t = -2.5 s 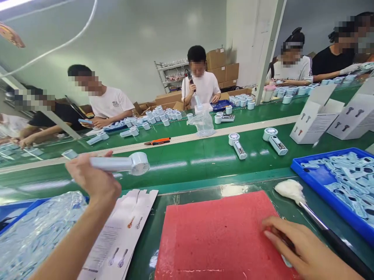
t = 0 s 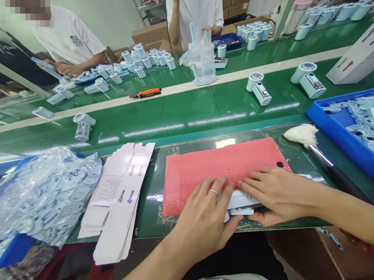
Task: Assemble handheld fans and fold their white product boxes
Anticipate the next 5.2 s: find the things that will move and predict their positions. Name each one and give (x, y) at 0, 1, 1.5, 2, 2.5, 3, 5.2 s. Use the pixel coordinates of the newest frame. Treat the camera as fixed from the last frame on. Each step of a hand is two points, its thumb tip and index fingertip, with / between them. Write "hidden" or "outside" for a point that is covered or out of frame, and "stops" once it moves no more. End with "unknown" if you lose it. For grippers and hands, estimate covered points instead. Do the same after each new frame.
light blue handheld fan: (238, 201) (240, 200) (239, 202) (239, 200) (240, 155) (217, 93) (231, 92)
light blue handheld fan: (84, 127) (84, 127) (84, 127) (84, 127) (84, 127) (84, 127) (82, 113)
light blue fan cover plate with black dial: (241, 212) (242, 211) (242, 210) (242, 207) (246, 158) (218, 97) (233, 95)
left hand: (242, 212)/(235, 183) (241, 213)/(234, 188) (235, 211)/(235, 188) (234, 209)/(234, 190) (202, 128)/(213, 129) (213, 152)/(221, 150) (46, 87)/(59, 100)
right hand: (248, 210)/(244, 192) (245, 211)/(248, 200) (245, 208)/(250, 200) (245, 208)/(248, 200) (248, 168)/(249, 163) (216, 110)/(224, 109) unknown

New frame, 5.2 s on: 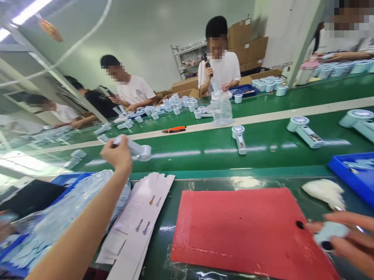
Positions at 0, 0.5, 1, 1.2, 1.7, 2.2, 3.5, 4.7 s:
light blue handheld fan: (133, 148) (250, 222) (262, 242) (254, 240) (250, 247) (266, 259) (274, 271) (217, 140)
light blue fan cover plate with black dial: hidden (299, 250) (274, 246) (263, 244) (256, 247) (274, 278) outside (218, 142)
left hand: (121, 133)/(124, 140) (242, 237)/(257, 215) (258, 254)/(258, 224) (255, 255)/(247, 214) (259, 257)/(252, 237) outside/(260, 275) outside/(265, 250) (219, 234)/(224, 227)

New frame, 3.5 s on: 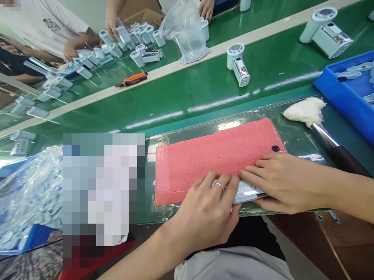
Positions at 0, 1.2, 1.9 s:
light blue handheld fan: (244, 191) (183, 77) (178, 83)
light blue fan cover plate with black dial: (248, 198) (185, 81) (181, 88)
white product box: (114, 191) (114, 191) (123, 180)
left hand: (236, 201)/(239, 178) (199, 175)/(203, 169) (135, 180)/(122, 168)
right hand: (251, 194)/(250, 184) (187, 95)/(197, 91) (151, 153)/(145, 145)

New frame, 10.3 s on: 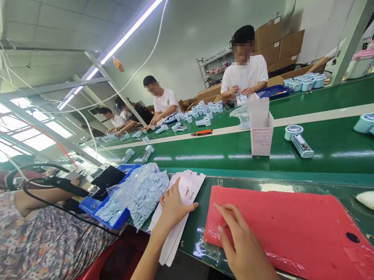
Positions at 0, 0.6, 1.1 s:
white product box: (178, 210) (191, 192) (228, 209)
left hand: (194, 203)/(179, 180) (197, 201)/(184, 182) (224, 207)/(204, 195)
right hand: (223, 225)/(214, 207) (210, 205)/(215, 181) (233, 199)/(243, 204)

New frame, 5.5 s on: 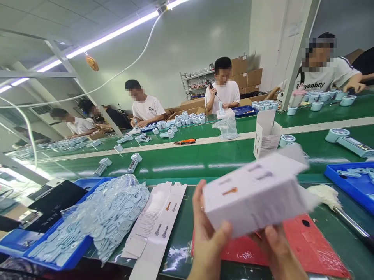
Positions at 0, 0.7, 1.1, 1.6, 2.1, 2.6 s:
white product box: (254, 194) (275, 206) (293, 167) (226, 137) stops
white product box: (158, 224) (158, 224) (158, 224) (158, 224) (168, 221) (167, 214)
left hand: (229, 219)/(200, 185) (261, 222)/(258, 197) (270, 224)/(255, 177) (227, 151)/(223, 149) (186, 190)/(171, 176) (182, 219)/(162, 188)

